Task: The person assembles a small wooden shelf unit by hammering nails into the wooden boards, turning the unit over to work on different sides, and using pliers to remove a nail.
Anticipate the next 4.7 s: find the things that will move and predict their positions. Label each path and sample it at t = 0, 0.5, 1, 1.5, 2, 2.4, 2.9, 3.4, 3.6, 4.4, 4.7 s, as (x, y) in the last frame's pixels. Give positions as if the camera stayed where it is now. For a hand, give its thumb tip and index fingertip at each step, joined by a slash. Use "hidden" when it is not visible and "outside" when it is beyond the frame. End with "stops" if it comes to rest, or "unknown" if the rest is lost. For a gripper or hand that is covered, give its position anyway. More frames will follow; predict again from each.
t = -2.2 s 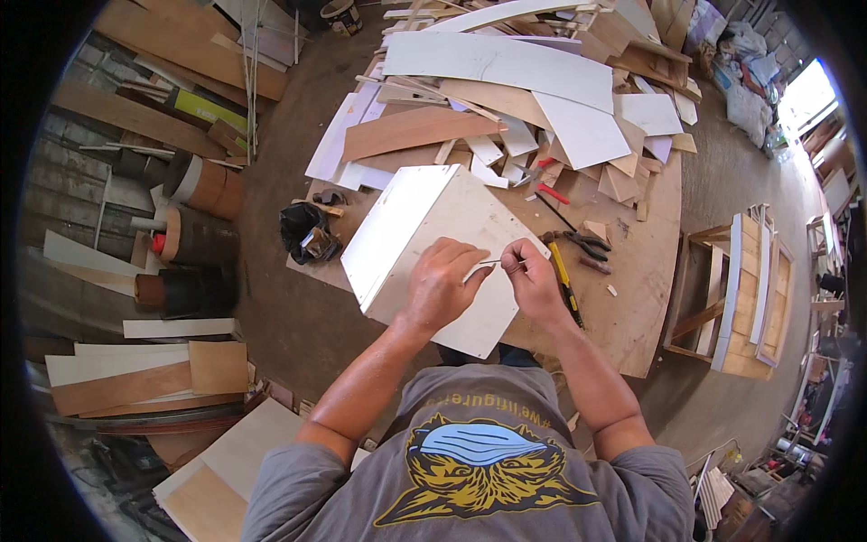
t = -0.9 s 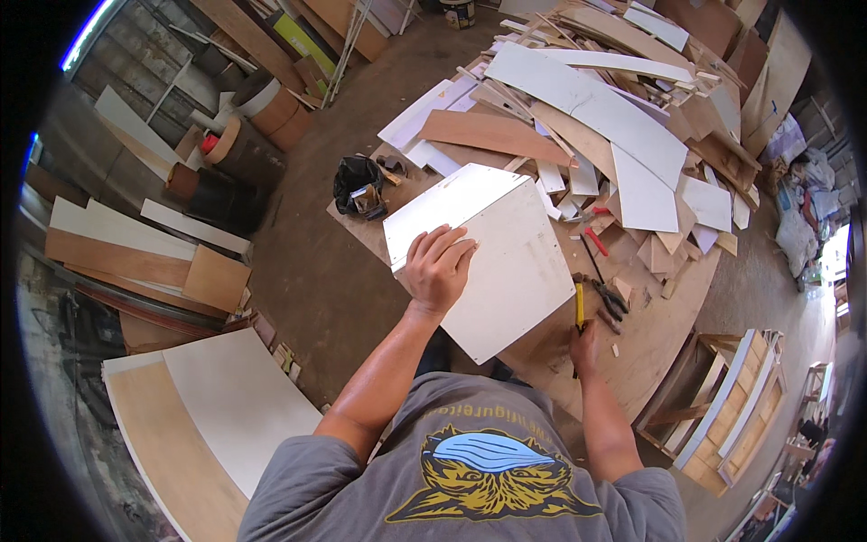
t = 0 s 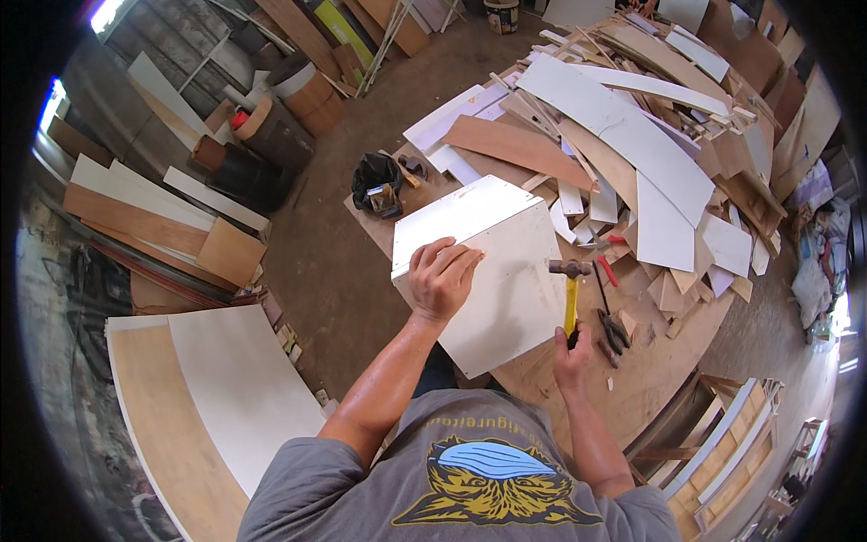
yellow-handled hammer: (570, 301) (536, 301) (525, 301) (514, 297) (514, 304) (506, 290) (520, 302) (517, 299) (517, 296) (506, 293) (504, 296)
left hand: (477, 258)/(475, 254) (473, 258)/(475, 254) (473, 260)/(474, 256) (472, 259)/(474, 255) (472, 259)/(475, 253) (470, 257)/(474, 250) (469, 260)/(456, 244) (479, 255)/(451, 243) stops
right hand: (560, 328)/(571, 324) (528, 331)/(544, 322) (523, 331)/(533, 320) (514, 328)/(522, 313) (511, 327)/(517, 314) (509, 322)/(515, 306) (518, 328)/(523, 312) (518, 327)/(527, 314) (521, 325)/(530, 311) (507, 318)/(516, 304) (504, 318)/(513, 305)

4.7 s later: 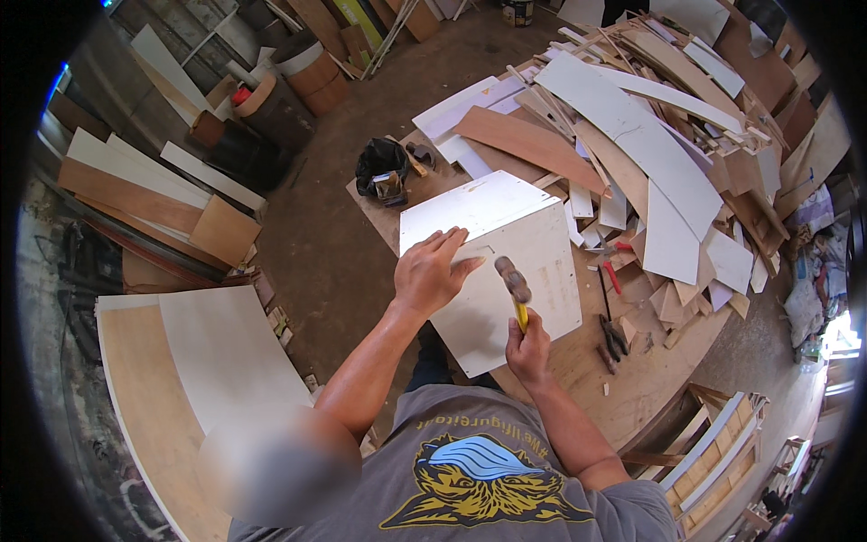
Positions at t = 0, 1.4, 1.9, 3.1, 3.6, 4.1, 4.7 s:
yellow-handled hammer: (519, 302) (518, 292) (575, 307) (580, 354) stops
red-handled snips: (607, 259) (607, 259) (607, 259) (607, 255) (591, 267) (502, 285) (508, 287)
left hand: (477, 261)/(462, 234) (480, 257)/(465, 232) (477, 254)/(459, 231) (465, 249)/(456, 233) stops
right hand: (509, 320)/(520, 307) (508, 312)/(516, 301) (564, 330)/(575, 322) (606, 264)/(618, 244) (569, 284)/(593, 267) (491, 308)/(512, 275) (494, 304)/(513, 273)

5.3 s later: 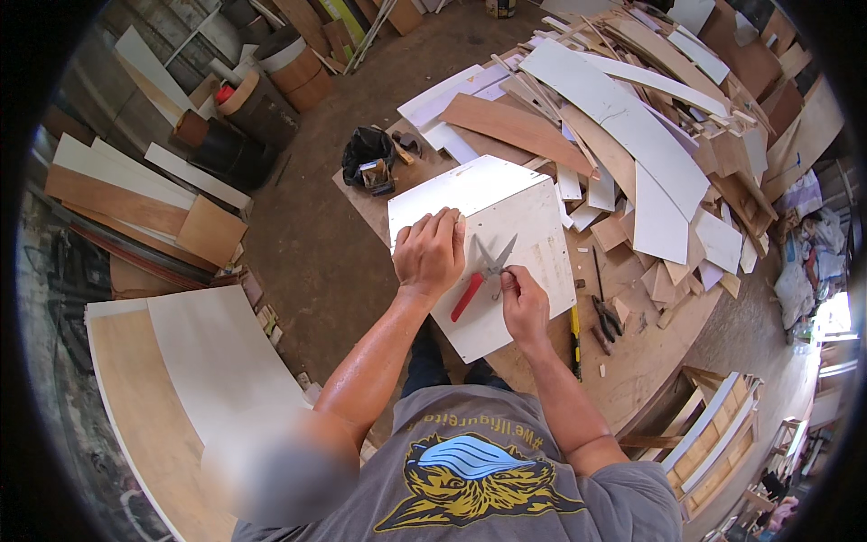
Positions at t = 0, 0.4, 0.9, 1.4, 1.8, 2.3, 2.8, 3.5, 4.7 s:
white wooden shelf unit: (482, 251) (482, 250) (480, 251) (479, 251) (486, 251) (484, 245) (532, 289) (539, 320) (531, 326)
red-handled snips: (489, 274) (498, 263) (556, 282) (529, 263) (612, 304) (603, 278) stops
left hand: (458, 224)/(454, 215) (457, 223)/(454, 216) (459, 227)/(455, 214) (446, 223)/(441, 215) (395, 208)/(412, 220) (406, 199)/(423, 204) (442, 259)/(439, 254) (509, 414)/(540, 396) (482, 413)/(535, 406)
right hand: (503, 276)/(507, 272) (513, 265)/(515, 263) (564, 285)/(565, 287) (539, 269)/(540, 270) (620, 315)/(615, 313) (472, 289)/(514, 269) (545, 375)/(591, 379) (579, 343)/(597, 331) (584, 335)/(590, 325)

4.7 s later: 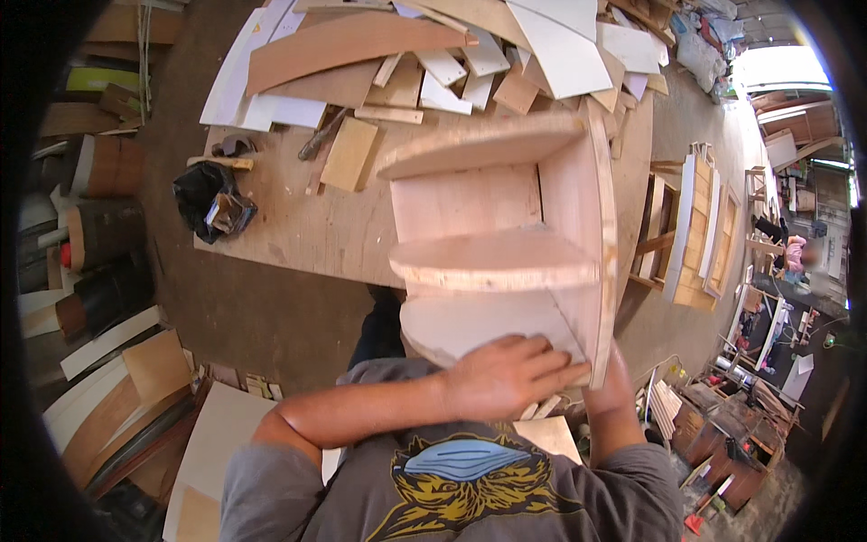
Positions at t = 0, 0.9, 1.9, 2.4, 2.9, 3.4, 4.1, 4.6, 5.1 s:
white wooden shelf unit: (504, 247) (454, 238) (300, 250) (304, 248) (394, 229) (456, 193) (420, 243) (389, 239) (387, 238)
left hand: (536, 395)/(584, 359) (452, 409)/(457, 332) (209, 302)/(220, 288) (222, 308)/(227, 288) (287, 276)/(305, 278) (333, 181)/(348, 194) (306, 259)/(324, 205) (260, 224)/(248, 215) (242, 222)/(241, 235)
right hand: (562, 222)/(559, 204) (553, 240)/(557, 218) (416, 260)/(409, 271) (428, 273)/(404, 272) (529, 285)/(526, 290) (534, 309)/(533, 309) (448, 348)/(450, 342) (442, 367)/(440, 347) (539, 170)/(543, 166)

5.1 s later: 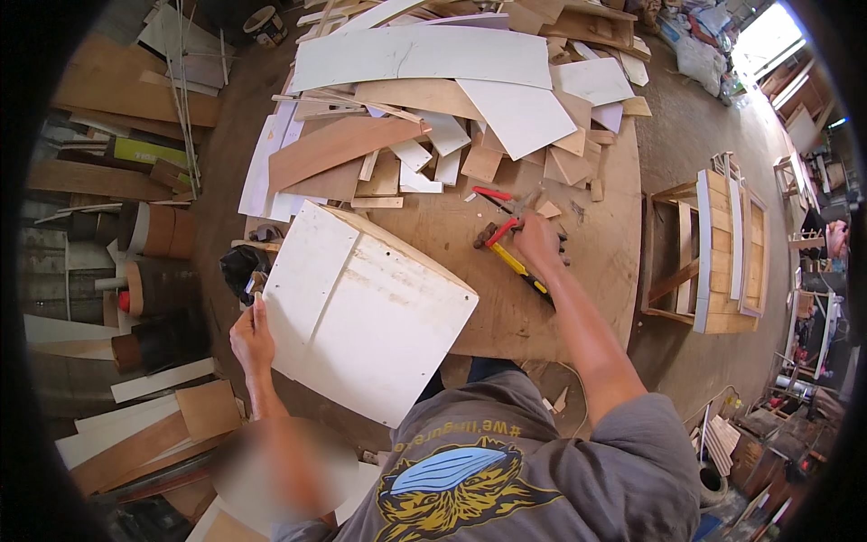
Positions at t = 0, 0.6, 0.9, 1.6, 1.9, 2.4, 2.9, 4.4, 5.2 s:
red-handled snips: (511, 210) (528, 184) (345, 278) (307, 295) (313, 285) (317, 281) (318, 282) (313, 239) (517, 198)
left hand: (260, 299)/(263, 308) (264, 299)/(271, 315) (265, 290)/(276, 304) (271, 289)/(282, 307) (270, 291)/(280, 306) (269, 290)/(280, 302) (270, 290)/(280, 302) (272, 289)/(282, 305) (266, 295)/(271, 306)
right hand: (514, 231)/(520, 225) (542, 192)/(541, 194) (401, 248)/(384, 237) (338, 261)/(344, 253) (342, 258)/(348, 251) (344, 258)/(351, 251) (340, 260)/(347, 249) (325, 239)/(335, 229) (526, 205)/(527, 210)

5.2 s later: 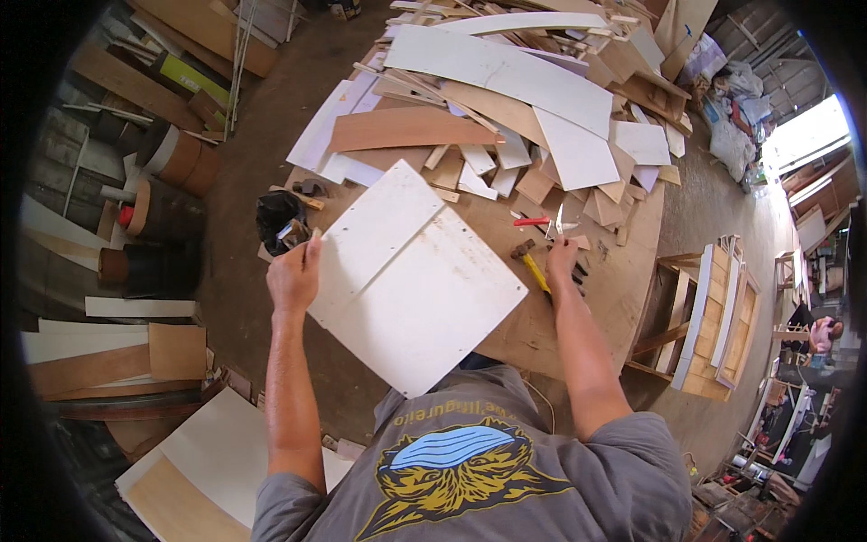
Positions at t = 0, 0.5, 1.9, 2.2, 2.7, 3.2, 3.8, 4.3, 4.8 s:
white wooden shelf unit: (412, 279) (402, 285) (400, 281) (400, 281) (400, 281) (400, 281) (400, 281) (387, 286) (418, 274)
black-handled pliers: (578, 272) (556, 254) (376, 273) (358, 258) (341, 249) (349, 246) (342, 245) (334, 247) (373, 210)
left hand: (318, 239)/(313, 254) (309, 247)/(305, 259) (422, 272)/(449, 286) (415, 258)/(447, 269) (413, 242)/(442, 236) (423, 243)/(446, 235) (408, 235)/(426, 231) (332, 251)/(321, 252) (358, 252)/(349, 250)
right hand: (558, 233)/(557, 237) (557, 266)/(567, 252) (415, 251)/(431, 242) (402, 242)/(408, 228) (400, 251)/(387, 229) (404, 246)/(392, 223) (419, 240)/(375, 209) (403, 227)/(392, 218) (461, 184)/(424, 169)

